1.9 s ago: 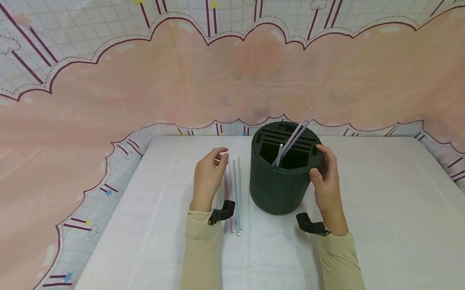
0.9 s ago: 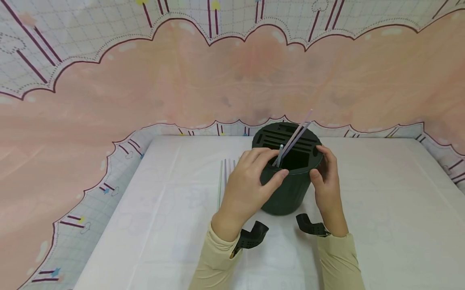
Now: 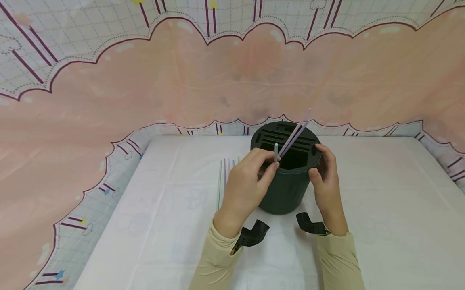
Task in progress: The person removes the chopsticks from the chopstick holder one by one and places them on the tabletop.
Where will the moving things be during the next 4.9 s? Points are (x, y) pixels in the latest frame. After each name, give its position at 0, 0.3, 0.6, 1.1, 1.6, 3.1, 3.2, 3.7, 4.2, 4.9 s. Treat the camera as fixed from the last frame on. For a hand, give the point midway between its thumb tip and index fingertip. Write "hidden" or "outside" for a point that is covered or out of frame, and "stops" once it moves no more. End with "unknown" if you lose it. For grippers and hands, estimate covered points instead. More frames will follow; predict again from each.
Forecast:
blue chopstick: (276, 155) (271, 154) (261, 153) (221, 150) (201, 150) (214, 193) (214, 194) (218, 191) stops
left hand: (274, 163) (271, 158) (259, 153) (220, 147) (199, 141) (211, 173) (210, 174) (221, 163) (239, 148) (280, 151)

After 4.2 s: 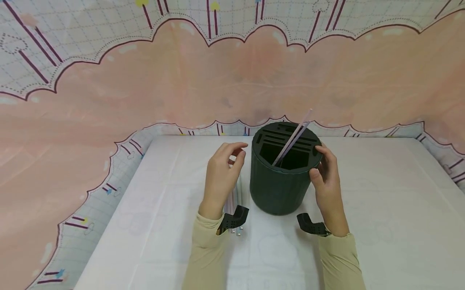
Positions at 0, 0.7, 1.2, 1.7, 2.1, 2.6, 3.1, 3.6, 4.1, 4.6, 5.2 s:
purple chopstick: (293, 142) (293, 142) (296, 145) (290, 154) (270, 152) (207, 147) (187, 147) (208, 169) (212, 190) (212, 195) (212, 195)
left hand: (239, 149) (281, 153) (284, 156) (284, 159) (271, 153) (201, 142) (174, 135) (201, 150) (206, 168) (208, 168) (235, 150)

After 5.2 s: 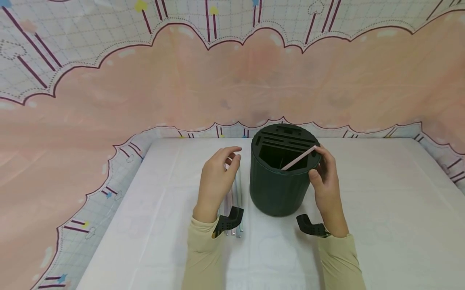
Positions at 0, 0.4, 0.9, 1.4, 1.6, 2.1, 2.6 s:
pink chopstick: (299, 159) (299, 159) (291, 155) (252, 154) (231, 154) (185, 149) (201, 168)
left hand: (234, 153) (275, 164) (283, 163) (255, 156) (236, 155) (190, 150) (194, 147)

